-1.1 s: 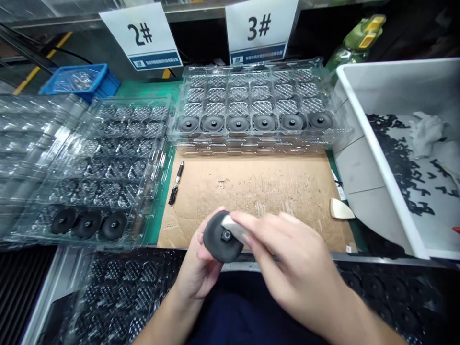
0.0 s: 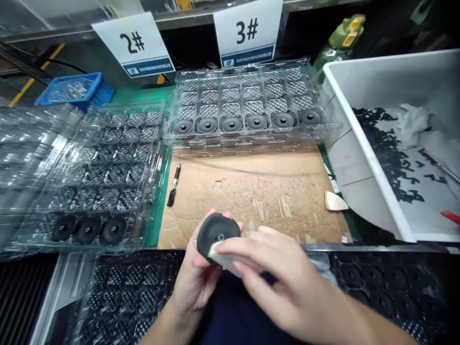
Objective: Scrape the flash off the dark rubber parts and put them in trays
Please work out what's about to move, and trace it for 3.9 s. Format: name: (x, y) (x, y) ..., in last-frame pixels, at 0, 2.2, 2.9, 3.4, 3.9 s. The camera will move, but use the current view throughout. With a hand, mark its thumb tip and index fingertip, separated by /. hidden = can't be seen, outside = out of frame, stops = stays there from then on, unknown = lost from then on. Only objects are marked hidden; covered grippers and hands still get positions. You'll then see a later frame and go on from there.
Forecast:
dark round rubber part: (218, 238) (225, 240) (215, 232) (233, 241) (232, 248)
white wedge-shaped scraper: (226, 259) (241, 246) (217, 257) (242, 226) (208, 226)
left hand: (214, 247)/(217, 213) (213, 254)/(225, 213) (212, 249)/(216, 211) (217, 248)/(229, 215) (218, 242)/(238, 225)
right hand: (240, 259)/(219, 246) (257, 270)/(239, 236) (224, 268)/(201, 252) (258, 241)/(237, 220) (236, 236)/(208, 229)

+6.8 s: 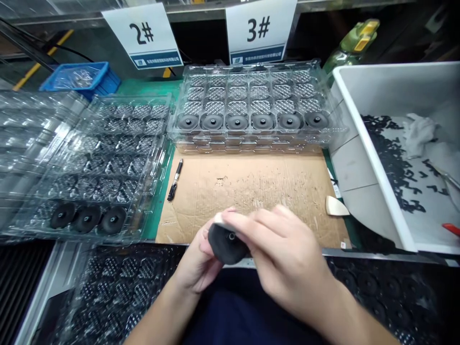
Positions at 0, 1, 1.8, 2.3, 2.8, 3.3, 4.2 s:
dark round rubber part: (229, 241) (216, 231) (213, 236) (240, 236) (237, 253) (252, 249) (354, 305)
white wedge-shaped scraper: (224, 221) (204, 243) (251, 208) stops
left hand: (217, 240)/(230, 211) (211, 245)/(221, 211) (187, 233)/(222, 211) (247, 262)/(225, 204) (252, 289)/(230, 203) (260, 282)/(241, 204) (320, 286)/(315, 252)
right hand: (250, 247)/(223, 229) (230, 262)/(205, 241) (261, 218)/(257, 204) (265, 235)/(263, 216) (252, 266)/(242, 252) (268, 263)/(266, 252) (363, 284)/(349, 294)

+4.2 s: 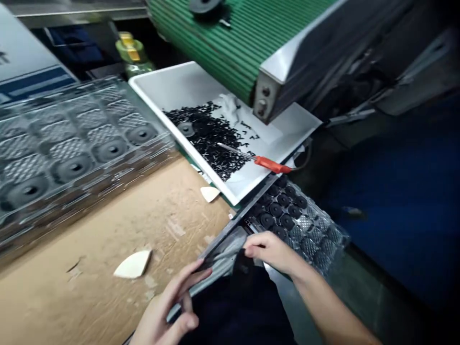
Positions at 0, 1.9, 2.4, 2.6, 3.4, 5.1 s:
dark round rubber part: (206, 5) (180, 3) (180, 140) (157, 231) (112, 339) outside
right hand: (239, 248)/(244, 257) (153, 17)/outside (160, 151)/(142, 122) (144, 257)/(112, 233) outside/(66, 335) unknown

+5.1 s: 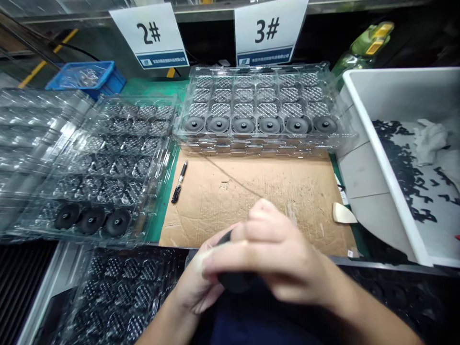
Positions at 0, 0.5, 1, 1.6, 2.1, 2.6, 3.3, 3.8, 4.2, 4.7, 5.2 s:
dark round rubber part: (234, 266) (229, 254) (227, 250) (227, 248) (232, 250) (222, 230) (229, 236) (231, 243) (231, 248) (229, 244) (224, 238)
white wedge-shaped scraper: (206, 260) (262, 208) (255, 229) (257, 234) (228, 256) (262, 217) (227, 238) (242, 218) (256, 232) (234, 230) (289, 227)
left hand: (236, 249)/(250, 228) (212, 266)/(235, 222) (211, 257)/(233, 219) (213, 257)/(232, 219) (215, 258)/(232, 221) (208, 237)/(219, 213) (221, 243)/(229, 217) (217, 251)/(235, 218) (211, 255)/(234, 219) (215, 252)/(228, 220) (223, 258)/(220, 210)
right hand: (239, 266)/(206, 266) (265, 210)/(257, 196) (257, 233)/(250, 222) (254, 236)/(246, 226) (270, 256)/(243, 243) (261, 220)/(254, 209) (232, 249)/(213, 230) (265, 224)/(243, 215) (263, 233)/(253, 225) (250, 243)/(228, 227) (292, 231)/(288, 208)

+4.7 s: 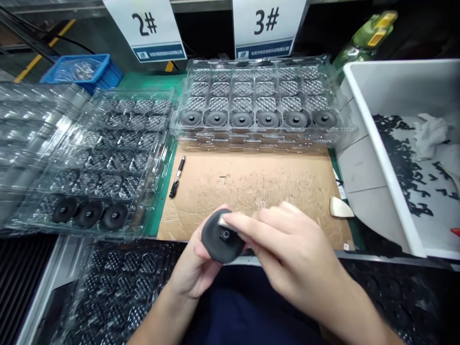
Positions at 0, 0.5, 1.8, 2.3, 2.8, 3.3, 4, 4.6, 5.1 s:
dark round rubber part: (224, 237) (218, 230) (229, 253) (224, 250) (229, 254) (227, 245) (226, 234) (228, 245) (231, 254)
white wedge-shaped scraper: (229, 222) (283, 220) (227, 221) (234, 231) (240, 240) (203, 246) (207, 237) (224, 220) (221, 215)
left hand: (210, 244)/(224, 213) (217, 249)/(215, 204) (222, 263)/(240, 230) (220, 258)/(234, 221) (215, 257)/(241, 228) unknown
right hand: (244, 235)/(222, 220) (286, 224)/(283, 201) (236, 241)/(208, 234) (255, 226)/(244, 220) (252, 245)/(222, 245) (241, 269)/(213, 253) (239, 259)/(221, 233) (249, 250)/(225, 231) (246, 230)/(218, 217)

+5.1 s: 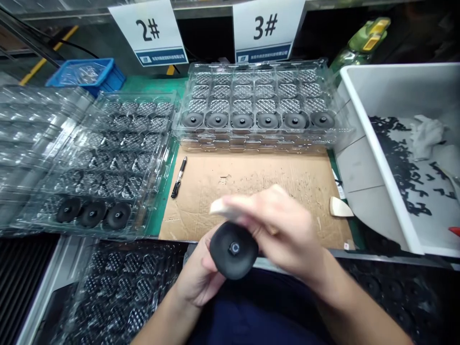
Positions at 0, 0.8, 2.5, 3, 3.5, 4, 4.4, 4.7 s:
dark round rubber part: (234, 249) (223, 226) (238, 259) (234, 245) (234, 229) (232, 230) (220, 241) (146, 263)
white wedge-shaped scraper: (225, 209) (232, 236) (207, 243) (252, 203) stops
left hand: (219, 249)/(233, 215) (230, 241)/(220, 206) (228, 251)/(245, 228) (206, 233)/(247, 222) (243, 257)/(213, 199) (241, 251)/(220, 197) (206, 242)/(213, 255) (134, 266)/(142, 281)
right hand: (249, 225)/(222, 212) (233, 237)/(217, 217) (243, 249)/(214, 245) (264, 204)/(255, 195) (258, 219)/(249, 213) (253, 239)/(241, 222) (234, 241)/(233, 251) (228, 237)/(228, 243)

